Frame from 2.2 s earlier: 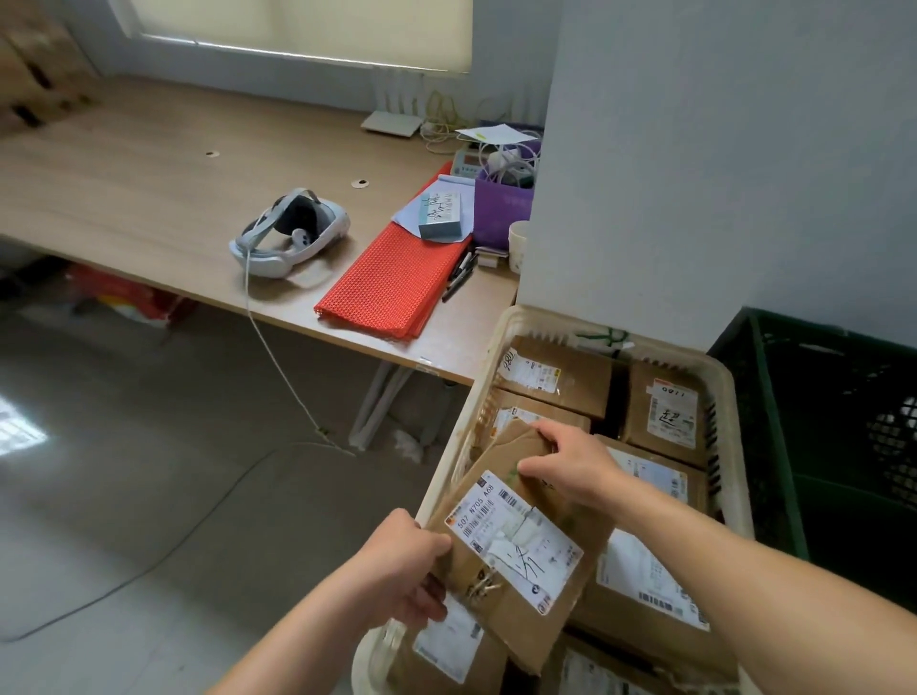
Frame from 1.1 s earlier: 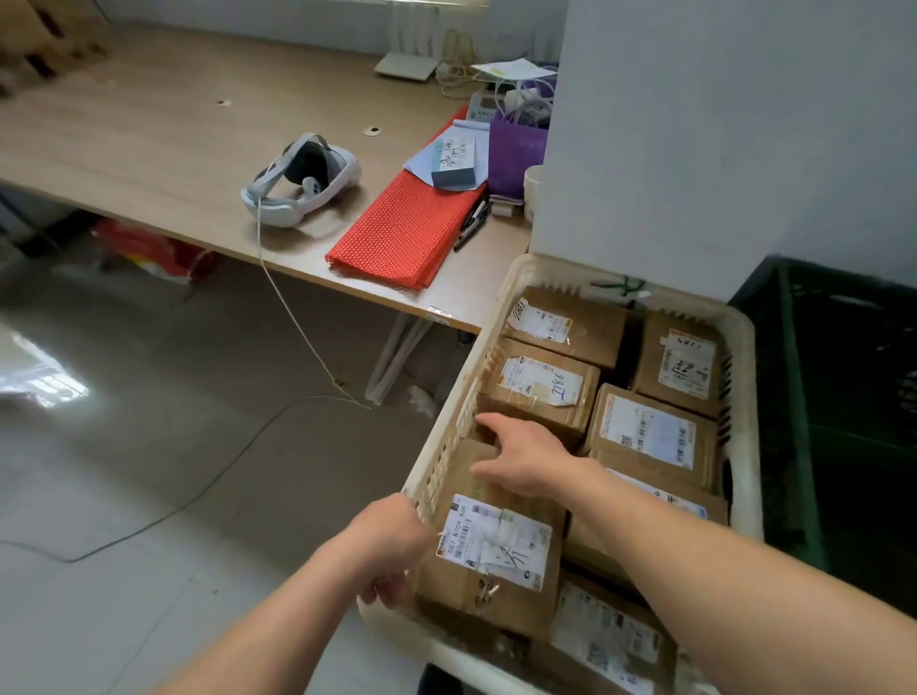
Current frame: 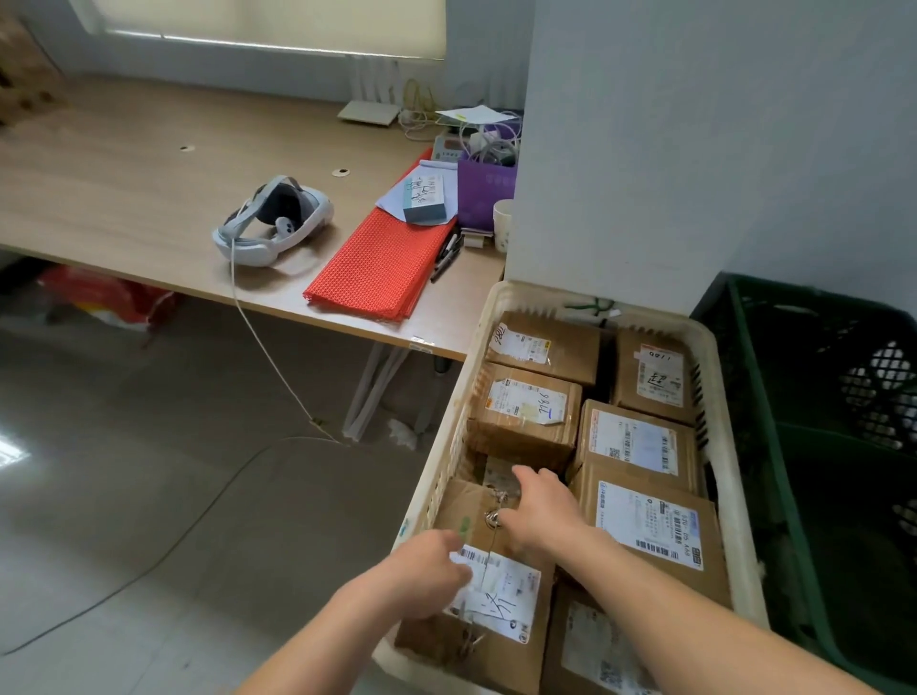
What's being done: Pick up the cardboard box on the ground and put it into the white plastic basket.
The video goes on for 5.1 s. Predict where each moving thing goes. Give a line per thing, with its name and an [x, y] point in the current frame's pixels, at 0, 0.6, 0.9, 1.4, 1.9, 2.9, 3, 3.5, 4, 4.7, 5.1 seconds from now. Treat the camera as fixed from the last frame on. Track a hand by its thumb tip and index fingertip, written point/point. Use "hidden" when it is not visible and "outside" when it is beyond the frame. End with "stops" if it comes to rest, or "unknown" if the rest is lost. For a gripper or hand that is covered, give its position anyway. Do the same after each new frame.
left hand: [463, 557]/[458, 526] [484, 458]/[455, 434] [438, 451]/[386, 418] outside/[10, 670] unknown
right hand: [502, 506]/[515, 458] [480, 421]/[508, 370] [458, 426]/[470, 340] outside/[187, 488] unknown

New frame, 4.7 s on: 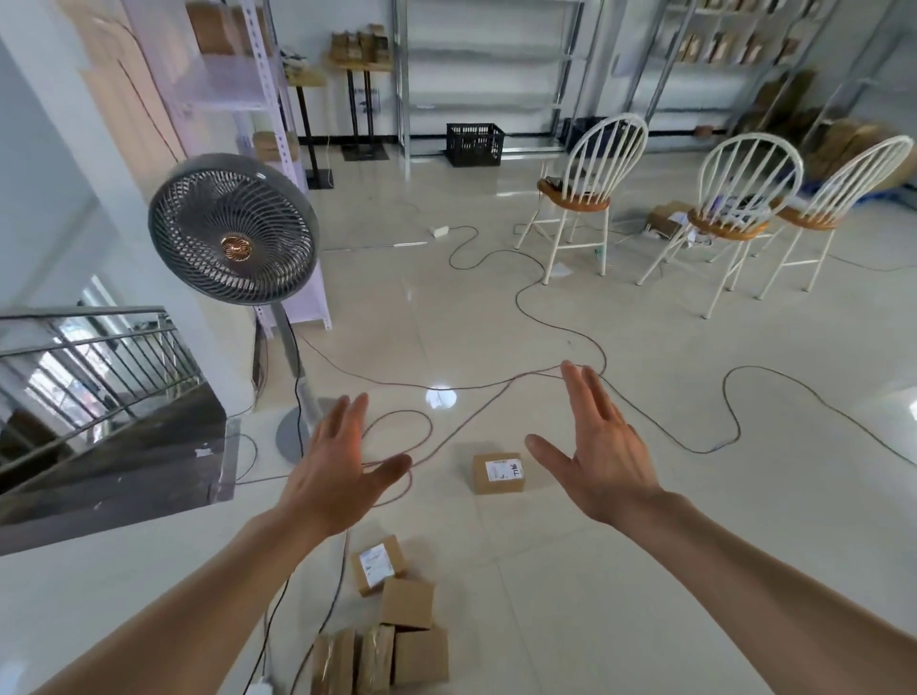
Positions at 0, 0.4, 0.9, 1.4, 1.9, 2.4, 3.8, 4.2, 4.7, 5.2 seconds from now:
cardboard box with white label marked 7786: [499, 473] [499, 473] [499, 473] [499, 473] [499, 473] [499, 473] [499, 473] [500, 460] [557, 370] [679, 300]
left hand: [415, 453]/[361, 388] [502, 399]/[459, 347] [572, 341]/[529, 307] [535, 332]/[501, 309] [551, 323]/[516, 300] [563, 325]/[524, 302] [491, 452]/[468, 454] [496, 444]/[489, 448] [554, 336]/[537, 347] [672, 249]/[656, 265]
right hand: [528, 432]/[572, 354] [611, 385]/[645, 330] [650, 334]/[673, 292] [606, 324]/[625, 294] [612, 314]/[629, 284] [622, 318]/[635, 287] [511, 463]/[523, 454] [516, 449]/[522, 454] [585, 346]/[589, 357] [735, 269]/[730, 288]

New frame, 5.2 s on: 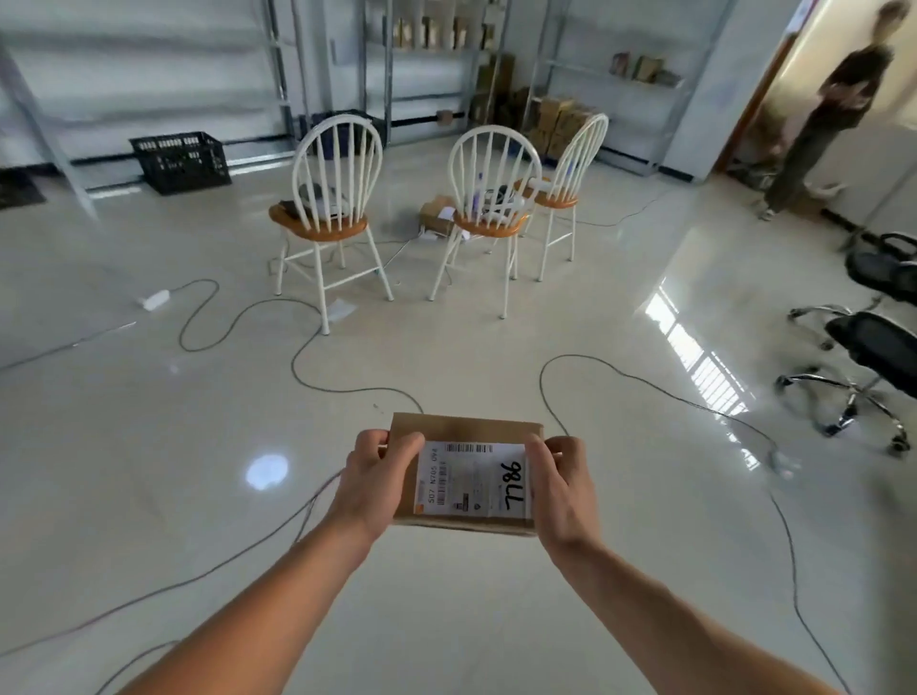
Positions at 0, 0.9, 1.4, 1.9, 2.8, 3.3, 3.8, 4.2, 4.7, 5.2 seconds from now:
cardboard box with white label marked 7786: [467, 473] outside outside hidden hidden hidden hidden hidden hidden hidden
left hand: [421, 430]/[410, 441] outside outside unknown
right hand: [534, 436]/[535, 451] outside unknown

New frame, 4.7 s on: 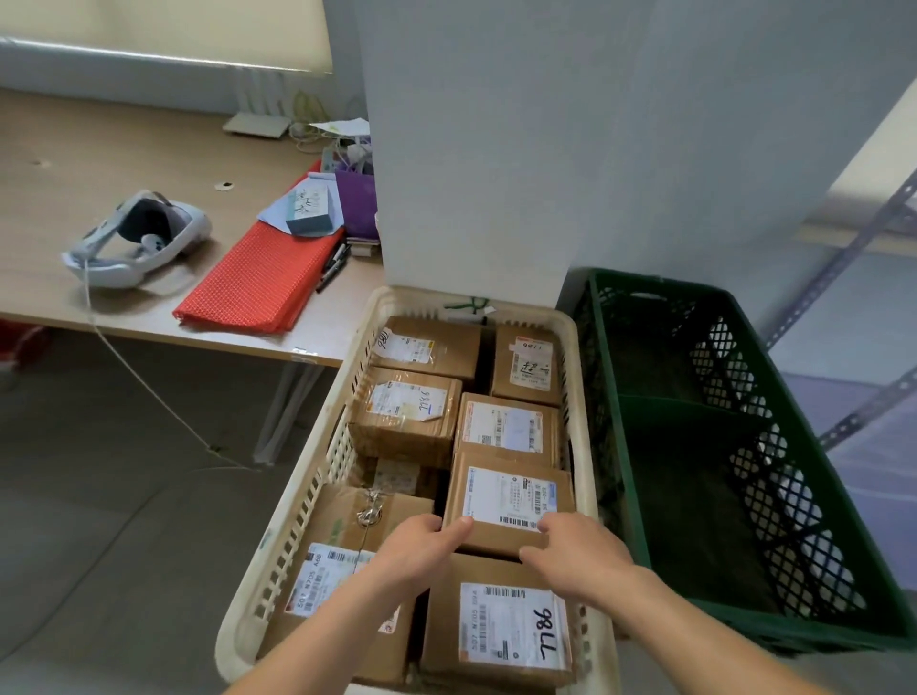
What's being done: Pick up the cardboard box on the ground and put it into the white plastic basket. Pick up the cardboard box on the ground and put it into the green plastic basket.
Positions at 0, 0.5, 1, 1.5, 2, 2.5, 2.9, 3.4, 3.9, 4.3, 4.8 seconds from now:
left hand: [469, 511]/[441, 513] [416, 421]/[378, 370] [302, 386]/[245, 318] [159, 495]/[16, 432] unknown
right hand: [521, 545]/[530, 544] [426, 420]/[472, 357] [299, 352]/[353, 266] [145, 464]/[180, 294] unknown

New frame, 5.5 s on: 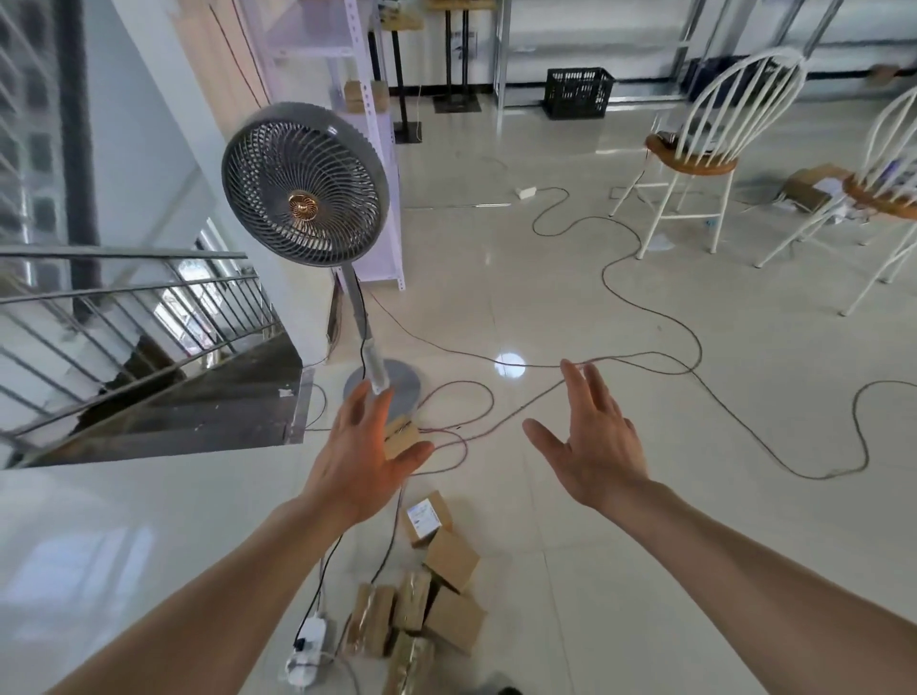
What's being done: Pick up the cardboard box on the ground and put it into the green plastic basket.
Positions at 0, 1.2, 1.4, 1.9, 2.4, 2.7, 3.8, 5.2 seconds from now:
small cardboard box with large handwritten 7786: [451, 559] [451, 559] [451, 559] [451, 559] [478, 537] [477, 559] [577, 460] hidden
left hand: [430, 439]/[391, 377] [450, 512]/[433, 486] [455, 525]/[437, 502] [460, 525]/[451, 516] [468, 506]/[458, 521] [462, 541]/[462, 542] [566, 413]/[584, 437] unknown
right hand: [528, 416]/[568, 356] [496, 525]/[527, 500] [484, 540]/[511, 517] [471, 545]/[493, 537] [492, 541]/[496, 549] [493, 556]/[498, 560] [638, 453]/[624, 466] unknown

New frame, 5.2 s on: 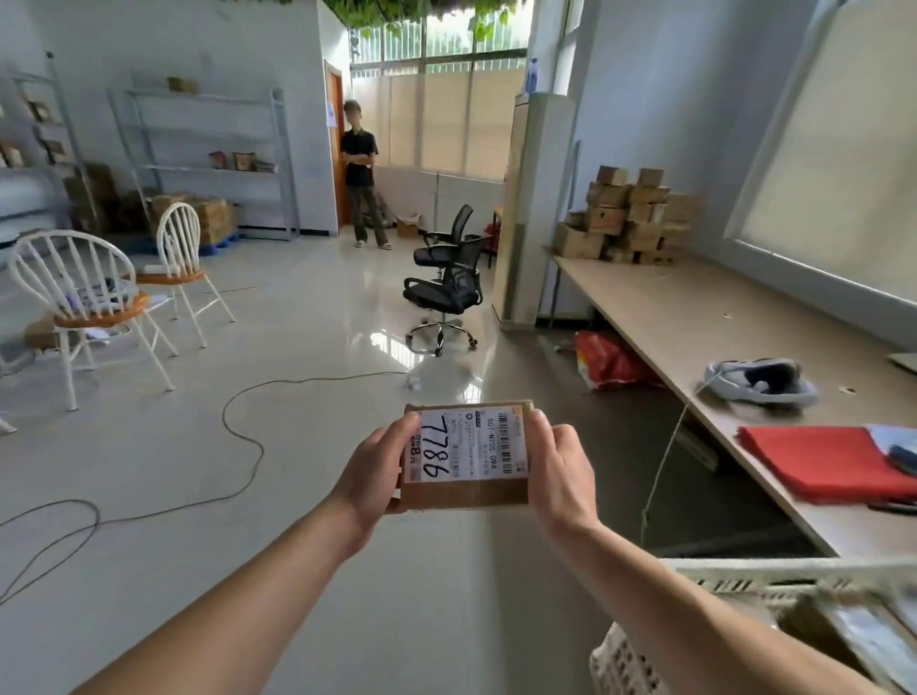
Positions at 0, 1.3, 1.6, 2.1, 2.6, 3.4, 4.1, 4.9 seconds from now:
small cardboard box with large handwritten 7786: [467, 454] outside outside hidden outside outside outside outside
left hand: [410, 412]/[443, 435] outside outside outside outside outside outside outside
right hand: [535, 404]/[529, 447] outside outside unknown

